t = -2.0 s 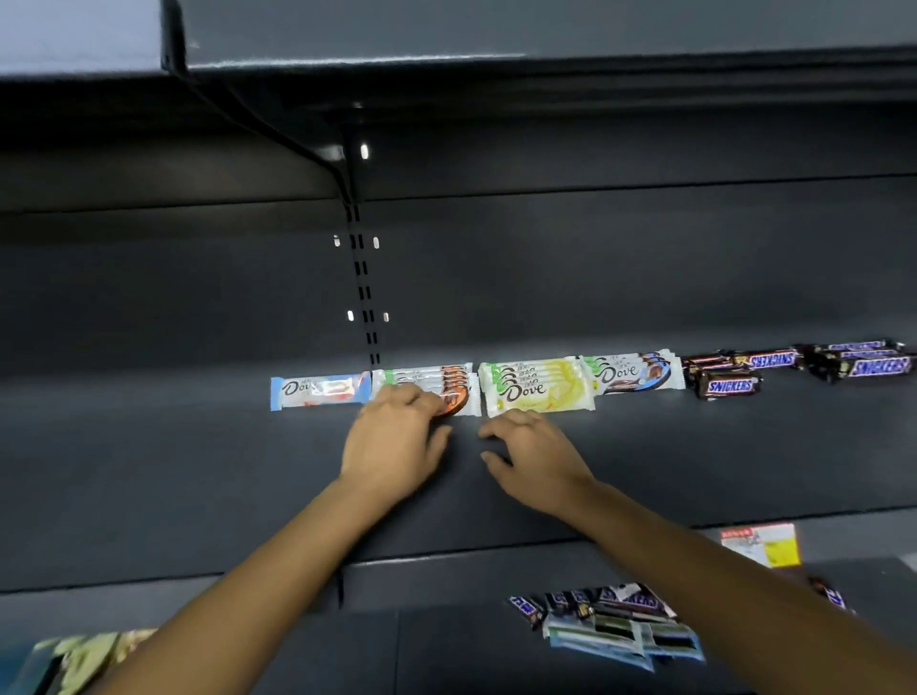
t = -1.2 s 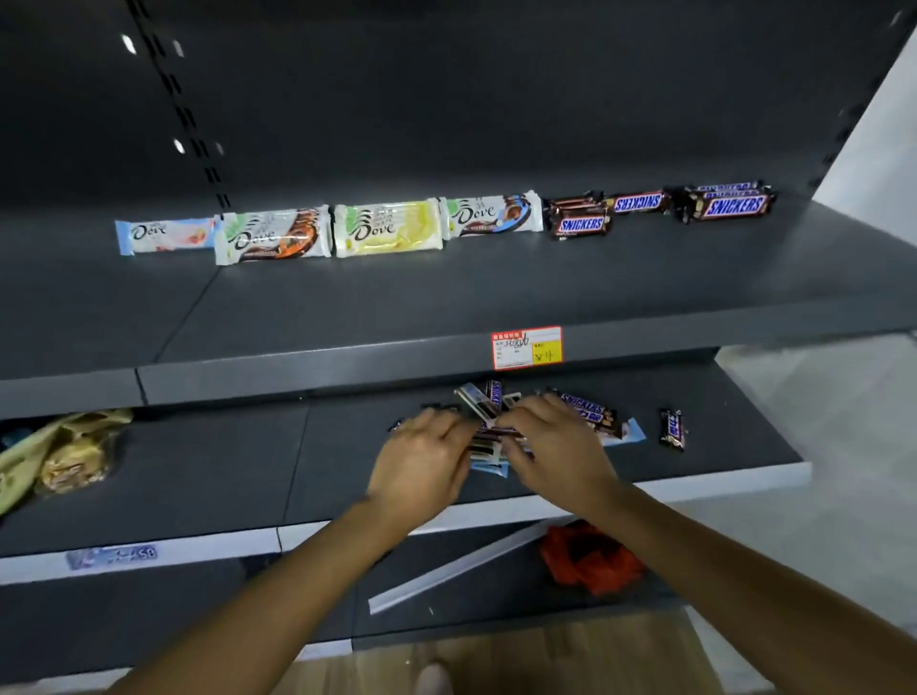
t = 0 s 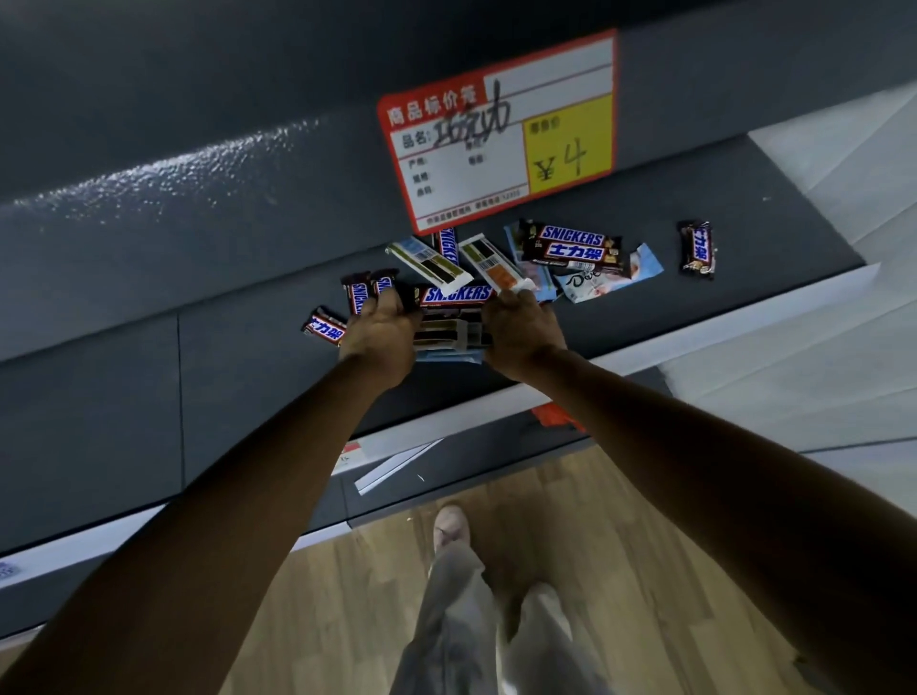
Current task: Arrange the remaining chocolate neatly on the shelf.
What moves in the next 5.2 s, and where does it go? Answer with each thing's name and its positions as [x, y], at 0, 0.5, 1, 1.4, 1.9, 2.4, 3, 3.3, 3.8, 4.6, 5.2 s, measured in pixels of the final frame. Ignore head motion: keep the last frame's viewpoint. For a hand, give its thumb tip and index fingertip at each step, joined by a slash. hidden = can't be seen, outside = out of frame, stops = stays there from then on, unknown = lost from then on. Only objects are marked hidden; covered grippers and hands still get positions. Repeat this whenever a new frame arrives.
white and brown Dove bar with blue swirl: [437, 334] [453, 333] [530, 332] hidden outside outside outside outside outside outside outside
light blue and pink Dove bar: [477, 334] [520, 340] [687, 333] hidden outside outside outside outside outside outside hidden
left hand: [408, 351]/[419, 315] [439, 360]/[431, 314] [499, 409]/[482, 268] unknown
right hand: [486, 343]/[489, 305] [531, 355]/[527, 311] [663, 371]/[676, 273] [749, 106]/outside outside outside outside outside outside outside outside

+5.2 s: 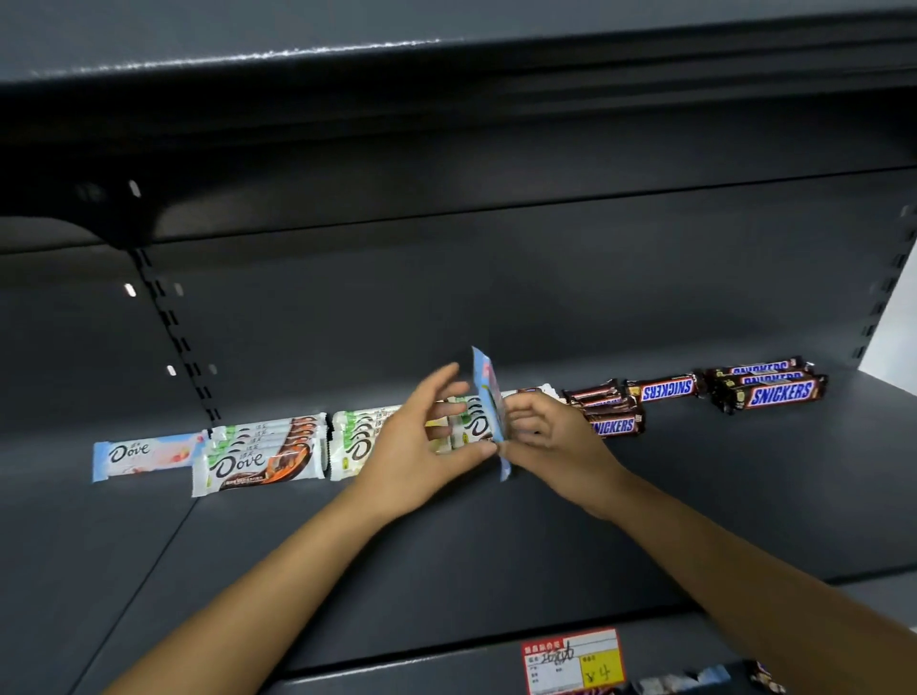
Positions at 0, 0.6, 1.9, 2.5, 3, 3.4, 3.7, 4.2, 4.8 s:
light blue and pink Dove bar: [491, 411] [493, 426] [305, 440] [121, 471] [153, 456] [152, 458] [154, 458] [147, 458] [148, 463]
left hand: [494, 449]/[465, 364] [490, 452]/[481, 399] [300, 484]/[242, 449] [74, 496]/[78, 454] [118, 479]/[125, 444] [124, 478]/[125, 444] [128, 481]/[126, 448] [110, 484]/[108, 452] [269, 603]/[280, 546]
right hand: [493, 450]/[490, 415] [507, 451]/[496, 383] [350, 474]/[340, 423] [143, 497]/[148, 459] [175, 460]/[196, 420] [164, 466]/[181, 436] [181, 479]/[189, 454] [191, 492]/[196, 468] [295, 591]/[309, 551]

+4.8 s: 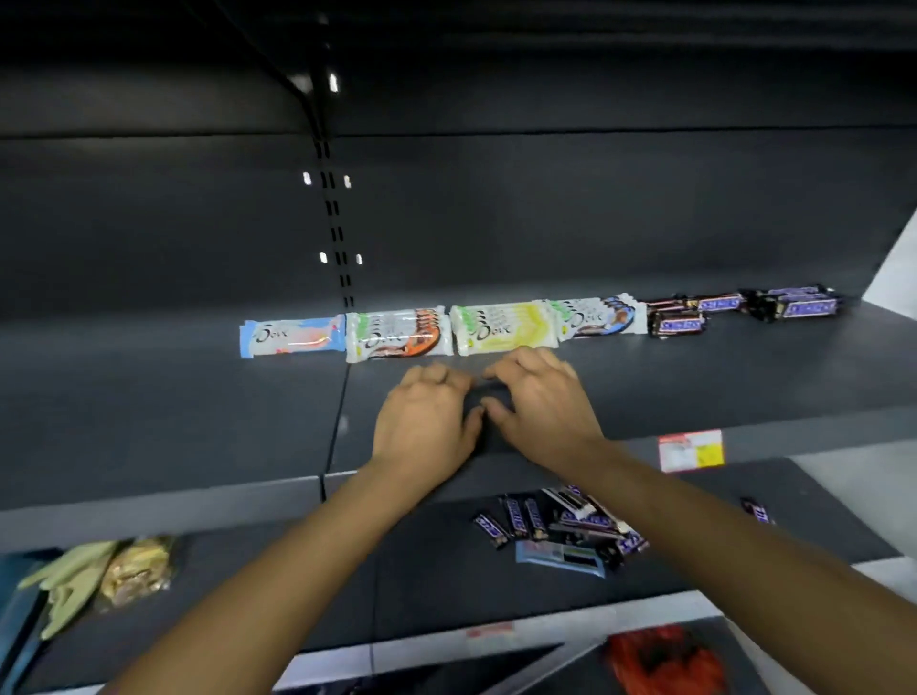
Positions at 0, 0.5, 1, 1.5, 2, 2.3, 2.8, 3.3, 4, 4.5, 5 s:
medium Snickers bar: [514, 516] [514, 516] [514, 516] [517, 524] [520, 532] [516, 537] [534, 529] [693, 508] [731, 356] [732, 332] [736, 299]
medium Snickers bar: [534, 516] [534, 516] [534, 516] [540, 518] [545, 521] [540, 531] [573, 525] [755, 524] [814, 369] [828, 333] [852, 307]
left hand: [478, 406]/[471, 375] [611, 585]/[615, 557] [534, 555]/[533, 520] [525, 540]/[518, 535] [532, 556]/[506, 531] [523, 546]/[504, 534] [537, 537]/[526, 521] [703, 525]/[694, 490] [750, 372]/[744, 326] [748, 343]/[734, 312] [753, 303]/[742, 281]
right hand: [489, 403]/[490, 381] [661, 570]/[659, 556] [582, 550]/[574, 533] [532, 543]/[532, 529] [537, 556]/[538, 536] [541, 558]/[555, 529] [575, 539]/[582, 518] [750, 543]/[754, 512] [815, 392]/[813, 356] [836, 351]/[832, 321] [859, 320]/[852, 296]

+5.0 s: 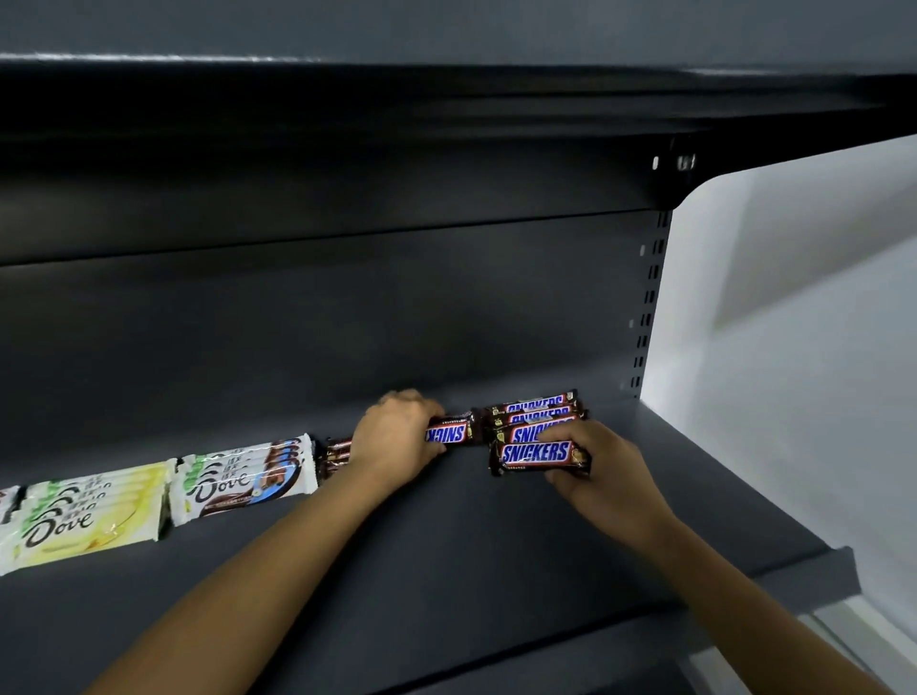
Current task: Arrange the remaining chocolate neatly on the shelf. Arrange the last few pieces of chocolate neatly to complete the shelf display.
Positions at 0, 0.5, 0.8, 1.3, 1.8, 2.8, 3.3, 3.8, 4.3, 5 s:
medium Snickers bar: [537, 454] [533, 452] [532, 457] [521, 442] [440, 455] stops
left hand: [448, 443]/[444, 409] [453, 446]/[447, 411] [446, 454]/[445, 410] [415, 407]/[409, 385] [389, 463]/[386, 433] [429, 459]/[420, 423] [413, 437]/[420, 440] [431, 439]/[428, 429] [409, 544]/[405, 519] outside
right hand: [549, 471]/[538, 438] [544, 469]/[531, 438] [541, 472]/[529, 441] [534, 458]/[518, 429] [455, 463]/[440, 442] [448, 448]/[441, 423] [471, 428]/[461, 420] [475, 442]/[467, 424] [431, 548]/[424, 513] outside

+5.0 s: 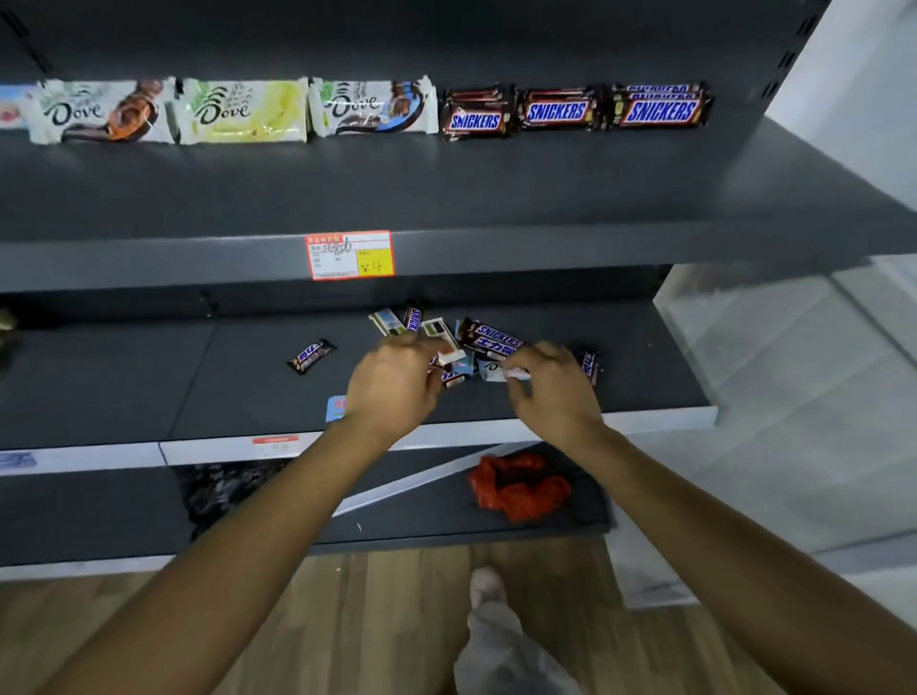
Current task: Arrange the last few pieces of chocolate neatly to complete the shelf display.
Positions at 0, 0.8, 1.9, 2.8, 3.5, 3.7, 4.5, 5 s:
large Snickers bar: [496, 334] [497, 334] [545, 344] [717, 130] [665, 119] [662, 120] [675, 95] [674, 97]
large Snickers bar: [491, 347] [495, 346] [488, 367] [628, 151] [617, 128] [624, 127] [649, 92] [704, 34]
left hand: [436, 369]/[445, 343] [479, 353]/[490, 330] [475, 380]/[478, 349] [606, 188]/[609, 139] [603, 159]/[597, 125] [606, 158]/[601, 124] [635, 133]/[625, 93] [697, 75]/[704, 33]
right hand: [514, 379]/[506, 366] [513, 337]/[512, 325] [552, 361]/[558, 346] [728, 154]/[741, 115] [675, 127]/[680, 104] [673, 129]/[675, 96] [707, 86]/[696, 54] [688, 90]/[695, 40]

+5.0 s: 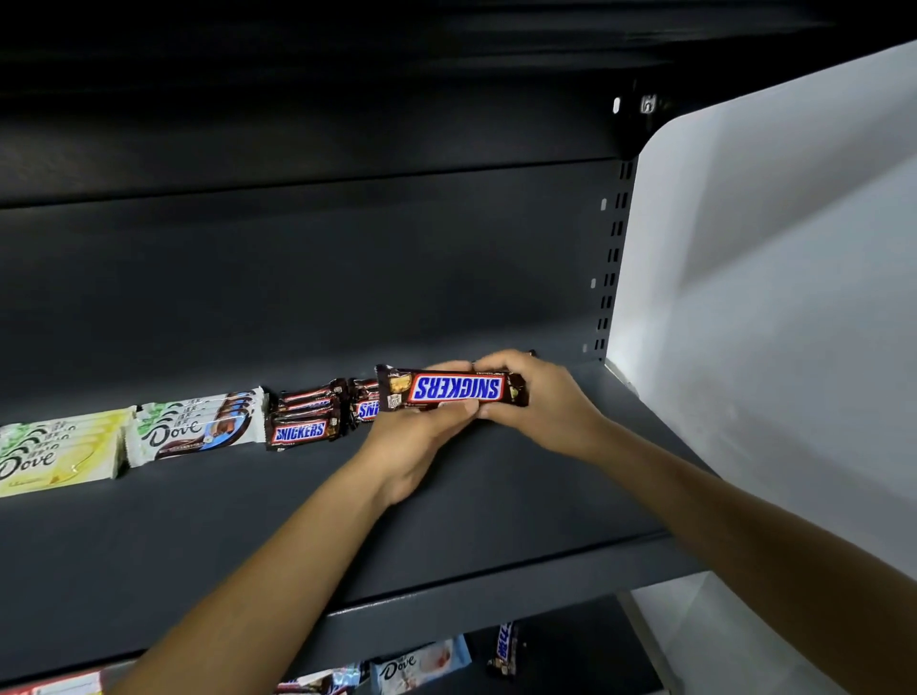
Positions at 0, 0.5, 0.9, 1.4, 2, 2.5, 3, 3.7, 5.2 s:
large Snickers bar: [454, 388] [485, 413] [504, 415] [486, 382] [498, 412] [498, 404] [495, 408] [446, 491] hidden
left hand: [473, 406]/[471, 368] [453, 441]/[452, 402] [497, 410]/[493, 388] [477, 399]/[476, 384] [463, 431]/[459, 405] [460, 421]/[453, 399] [442, 404]/[434, 378] outside/[272, 672] outside
right hand: [475, 411]/[472, 368] [519, 423]/[508, 387] [532, 380]/[489, 344] [501, 405]/[499, 372] [519, 425]/[508, 397] [521, 411]/[511, 386] [503, 400]/[498, 376] outside/[307, 676] [308, 663]/[337, 628]

